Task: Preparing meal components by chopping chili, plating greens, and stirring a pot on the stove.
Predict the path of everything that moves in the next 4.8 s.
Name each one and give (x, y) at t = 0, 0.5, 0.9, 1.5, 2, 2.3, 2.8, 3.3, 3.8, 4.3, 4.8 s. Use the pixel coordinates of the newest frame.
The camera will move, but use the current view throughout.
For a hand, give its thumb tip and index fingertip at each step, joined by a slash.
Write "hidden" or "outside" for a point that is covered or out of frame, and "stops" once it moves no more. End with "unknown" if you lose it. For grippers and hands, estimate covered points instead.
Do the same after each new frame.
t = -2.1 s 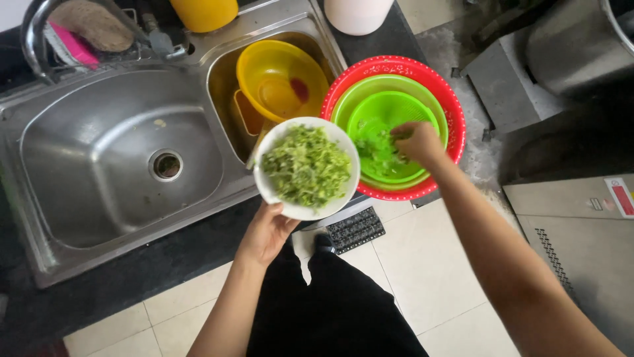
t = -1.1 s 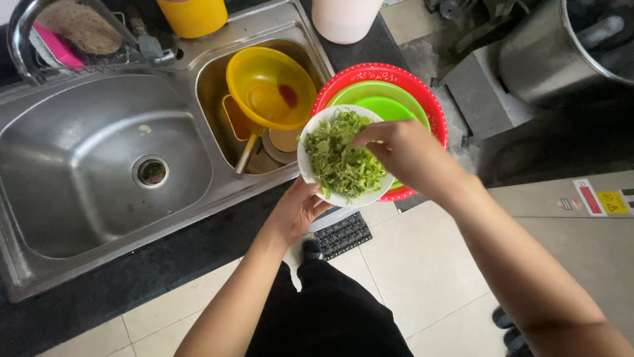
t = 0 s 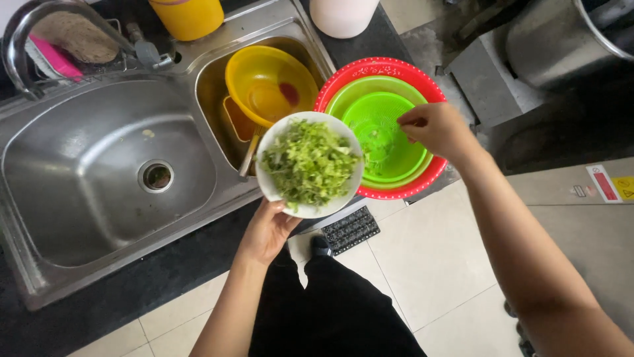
white plate of chopped greens: (309, 165) (251, 173) (249, 181) (252, 178) (257, 180) (255, 182) (256, 179) (271, 178) (309, 164) (326, 158) (327, 152)
small bunch of chopped greens: (374, 154) (374, 154) (346, 137) (364, 145) (364, 141) (363, 140) (370, 146) (371, 150) (414, 111) hidden hidden
left hand: (285, 199)/(286, 175) (235, 219)/(232, 191) (233, 226)/(231, 198) (238, 223)/(233, 195) (242, 225)/(236, 196) (241, 226)/(235, 198) (242, 225)/(238, 199) (256, 221)/(252, 194) (287, 200)/(286, 176) (302, 195)/(301, 171) (303, 189)/(303, 163)
right hand: (401, 131)/(397, 123) (368, 139)/(363, 131) (350, 139)/(342, 132) (393, 154)/(369, 139) (375, 130)/(361, 124) (362, 128)/(353, 123) (357, 138)/(365, 141) (361, 161)/(352, 159) (366, 129)/(364, 112) (349, 135)/(334, 133) (342, 148)/(340, 147)

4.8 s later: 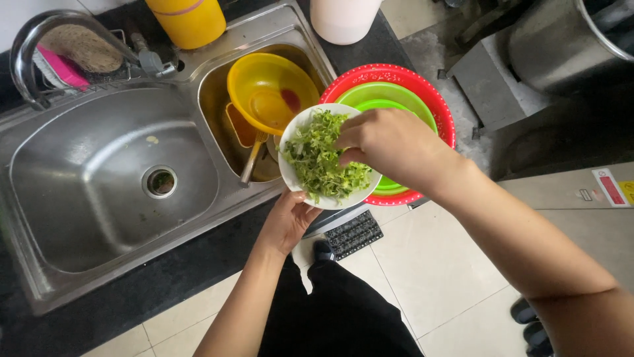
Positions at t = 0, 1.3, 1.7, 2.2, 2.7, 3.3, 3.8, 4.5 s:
white plate of chopped greens: (330, 157) (272, 164) (268, 170) (257, 175) (266, 185) (168, 345) outside outside
pinch of chopped greens: hidden (376, 156) (358, 151) (358, 131) (263, 175) hidden hidden hidden
left hand: (306, 194)/(306, 168) (254, 207)/(256, 183) (250, 212)/(249, 185) (242, 220)/(239, 195) (255, 228)/(251, 200) outside/(178, 336) outside outside
right hand: (344, 154)/(342, 153) (380, 166)/(377, 160) (359, 159)/(353, 148) (358, 141)/(358, 128) (271, 172)/(265, 157) outside outside outside

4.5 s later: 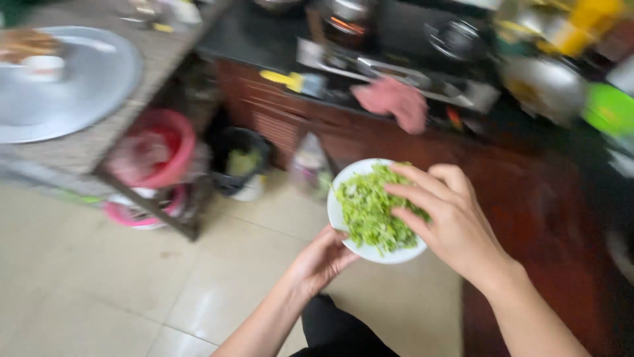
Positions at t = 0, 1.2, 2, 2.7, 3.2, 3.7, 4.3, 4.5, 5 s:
white plate of chopped greens: (379, 210) outside outside (1, 100) hidden hidden hidden hidden hidden
pink cloth: (392, 101) (392, 101) (392, 101) (392, 101) (392, 101) (392, 101) (387, 95) (385, 90) (384, 45)
left hand: (348, 236)/(354, 217) (0, 119)/(1, 118) (15, 110)/(17, 114) (75, 123)/(84, 133) (216, 92)/(222, 96) (339, 98)/(344, 97) (370, 84)/(369, 83) (373, 80)/(370, 82) (393, 29)/(384, 30)
right hand: (395, 208)/(389, 191) (115, 95)/(114, 97) (121, 86)/(121, 89) (164, 119)/(158, 114) (263, 189)/(279, 176) (379, 123)/(385, 121) (392, 89)/(396, 92) (401, 79)/(399, 93) (404, 25)/(384, 35)

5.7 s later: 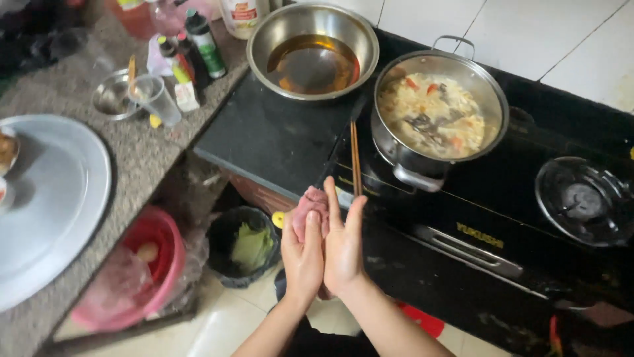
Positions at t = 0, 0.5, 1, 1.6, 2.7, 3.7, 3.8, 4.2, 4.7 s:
pink cloth: (309, 213) (253, 149) (263, 140) (260, 146) stops
pair of wooden chopsticks: (355, 159) (355, 159) (355, 159) (530, 110) (506, 99) (500, 91) (445, 98) (458, 115) (442, 111)
left hand: (312, 215)/(312, 205) (252, 143)/(245, 128) (271, 176)/(275, 150) (270, 173)/(266, 135) (266, 165)/(261, 131) (259, 166)/(261, 133) (261, 168)/(261, 133) (264, 172)/(261, 134) (264, 173)/(261, 136)
right hand: (360, 202)/(313, 181) (333, 188)/(324, 171) (358, 200)/(349, 197) (549, 81)/(551, 71) (517, 74)/(504, 68) (502, 55)/(489, 52) (459, 63)/(452, 56) (462, 88)/(457, 80) (449, 80)/(443, 72)

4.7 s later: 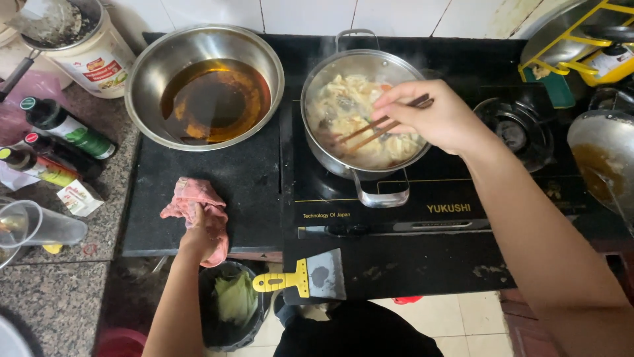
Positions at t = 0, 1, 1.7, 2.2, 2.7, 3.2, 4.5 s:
pair of wooden chopsticks: (382, 124) (397, 132) (438, 104) (429, 69) (394, 89) (420, 96) (417, 73)
right hand: (388, 108)/(377, 99) (408, 122)/(396, 112) (443, 84)/(427, 81) (432, 56)/(417, 59) (401, 72)/(386, 75) (430, 82)/(406, 78) (418, 59)/(405, 59)

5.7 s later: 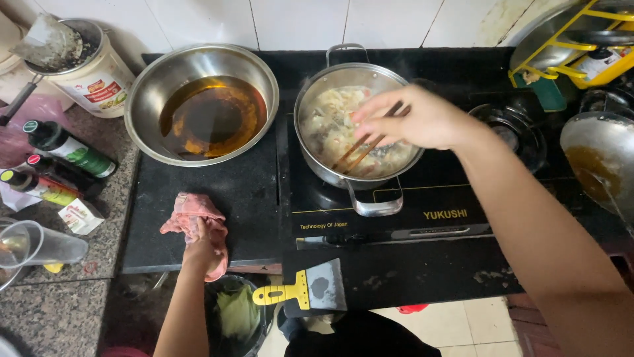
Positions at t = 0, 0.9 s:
pair of wooden chopsticks: (367, 141) (361, 114)
right hand: (367, 124)/(356, 113) (366, 97)/(357, 84)

